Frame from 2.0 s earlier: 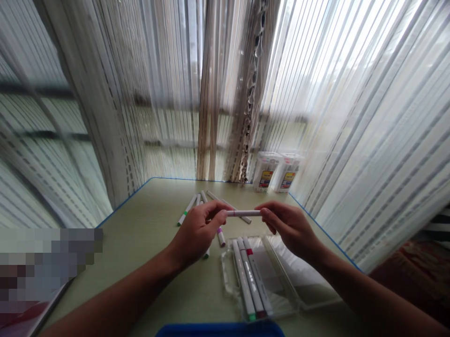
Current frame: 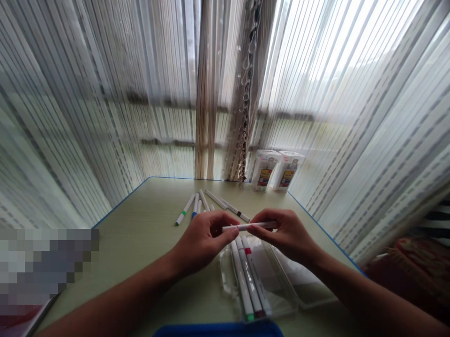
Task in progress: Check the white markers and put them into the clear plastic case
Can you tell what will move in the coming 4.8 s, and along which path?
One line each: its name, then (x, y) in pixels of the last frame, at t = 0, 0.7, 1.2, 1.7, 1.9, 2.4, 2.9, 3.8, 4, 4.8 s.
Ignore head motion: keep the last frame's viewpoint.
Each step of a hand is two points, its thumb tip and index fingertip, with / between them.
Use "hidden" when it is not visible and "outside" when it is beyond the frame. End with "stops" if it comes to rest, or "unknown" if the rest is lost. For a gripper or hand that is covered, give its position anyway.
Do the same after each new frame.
white marker with a pink end: (250, 226) (242, 218) (244, 232) (240, 214) (238, 214) (243, 216) (247, 217) stops
left hand: (242, 231)/(243, 231) (226, 211)/(231, 216) (247, 235)/(244, 236) (229, 210)/(231, 213) (232, 213)/(231, 213) (228, 216)/(239, 214) (234, 227)/(245, 213) (236, 229)/(245, 214) (233, 220)/(244, 216) (233, 225)/(244, 215)
right hand: (248, 232)/(250, 230) (257, 220)/(248, 219) (246, 241)/(246, 235) (260, 211)/(248, 208) (260, 210)/(249, 208) (260, 211)/(254, 213) (262, 210)/(257, 216) stops

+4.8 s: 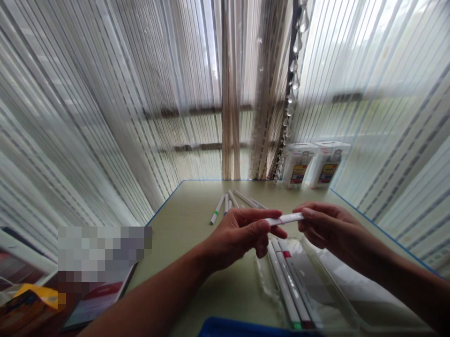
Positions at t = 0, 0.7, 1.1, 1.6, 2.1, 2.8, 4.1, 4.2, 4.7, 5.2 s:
white marker with a pink end: (285, 219) (284, 218) (281, 214) (280, 217) (278, 221) (283, 234) (272, 215) (272, 215) (277, 208) (275, 228)
left hand: (271, 225)/(282, 215) (275, 230)/(282, 216) (266, 213)/(276, 211) (275, 221)/(275, 217) (276, 224)/(272, 222) (287, 240)/(285, 239) (264, 209)/(266, 213) (265, 209)/(268, 212) (259, 205)/(262, 205) (278, 228)/(273, 229)
right hand: (301, 211)/(295, 216) (300, 211)/(295, 216) (302, 210)/(295, 211) (300, 212)/(292, 212) (298, 216)/(289, 216) (284, 243)/(286, 239) (297, 219)/(286, 214) (297, 217)/(287, 212) (301, 207)/(290, 207) (288, 228)/(280, 226)

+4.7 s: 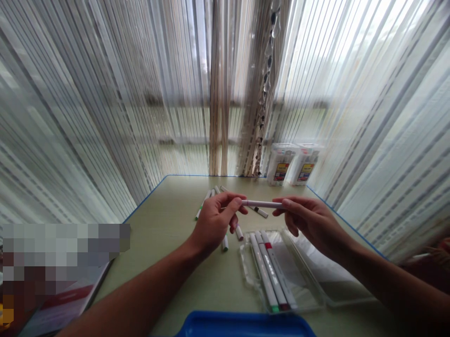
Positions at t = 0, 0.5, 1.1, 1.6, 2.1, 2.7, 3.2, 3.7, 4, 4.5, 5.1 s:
white marker with a pink end: (262, 203) (259, 222) (259, 218) (263, 203) (266, 202) (273, 214) (268, 205) (265, 209) (266, 220) (270, 228) (255, 211)
left hand: (245, 200)/(247, 200) (261, 222)/(256, 223) (263, 222)/(264, 217) (243, 200)/(247, 199) (249, 207)/(254, 199) (266, 227)/(270, 213) (251, 206)/(253, 206) (255, 214)/(252, 212) (262, 223)/(256, 226) (270, 233)/(269, 232) (250, 208)/(251, 211)
right hand: (283, 202)/(273, 202) (271, 221)/(263, 220) (273, 216)/(261, 214) (284, 201)/(272, 198) (288, 195)/(277, 196) (289, 194)/(280, 197) (289, 195)/(277, 197) (285, 201)/(276, 205) (272, 223)/(272, 222) (267, 233)/(276, 230) (276, 214)/(266, 210)

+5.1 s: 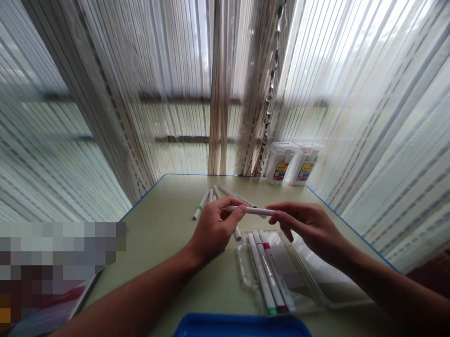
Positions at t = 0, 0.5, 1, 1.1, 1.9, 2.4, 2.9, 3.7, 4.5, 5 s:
white marker with a pink end: (253, 211) (257, 201) (263, 201) (262, 201) (259, 216) (264, 223) (260, 216) (260, 205) (261, 203) (261, 212)
left hand: (248, 208)/(249, 212) (233, 195)/(237, 194) (240, 201)/(249, 198) (240, 201)/(247, 199) (258, 219)/(251, 219) (267, 228)/(266, 230) (260, 217)/(257, 220) (247, 202)/(248, 206) (240, 201)/(246, 200) (252, 211)/(252, 210)
right hand: (275, 214)/(264, 210) (282, 202)/(269, 199) (287, 196)/(276, 197) (286, 196)/(275, 197) (273, 219)/(270, 216) (271, 231)/(268, 224) (282, 212)/(266, 205) (282, 204)/(270, 203) (283, 201)/(274, 202) (278, 210)/(271, 209)

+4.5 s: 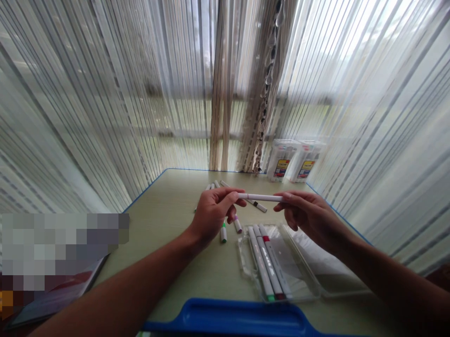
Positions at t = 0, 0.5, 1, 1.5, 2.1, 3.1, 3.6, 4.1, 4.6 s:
white marker with a pink end: (262, 198) (262, 206) (263, 215) (266, 224) (253, 208) (260, 210) (255, 204) (255, 204) (266, 228)
left hand: (241, 196)/(247, 195) (253, 205)/(253, 205) (263, 218)/(259, 216) (272, 230)/(264, 224) (255, 208)/(251, 208) (263, 219)/(261, 207) (257, 210)/(256, 200) (256, 206)/(253, 198) (274, 243)/(275, 225)
right hand: (283, 196)/(275, 197) (278, 205)/(271, 204) (273, 217)/(263, 211) (269, 229)/(261, 223) (280, 210)/(269, 203) (266, 221)/(261, 216) (265, 222)/(264, 216) (265, 226)/(265, 219) (266, 229)/(265, 224)

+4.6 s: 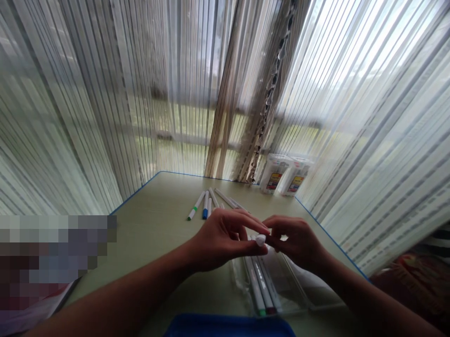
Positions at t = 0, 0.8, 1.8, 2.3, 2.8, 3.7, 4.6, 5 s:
white marker with a pink end: (262, 239) (262, 237) (233, 200) (233, 202) (198, 199) (259, 241) (249, 217) (261, 231)
left hand: (270, 255)/(271, 237) (267, 249)/(268, 233) (227, 199)/(229, 199) (226, 203)/(228, 200) unknown
right hand: (260, 240)/(259, 234) (260, 238)/(258, 234) (242, 227)/(237, 216) (71, 268)/(76, 250) (196, 199)/(188, 186) (260, 235)/(251, 231) (265, 227)/(259, 224) (270, 242)/(272, 235)

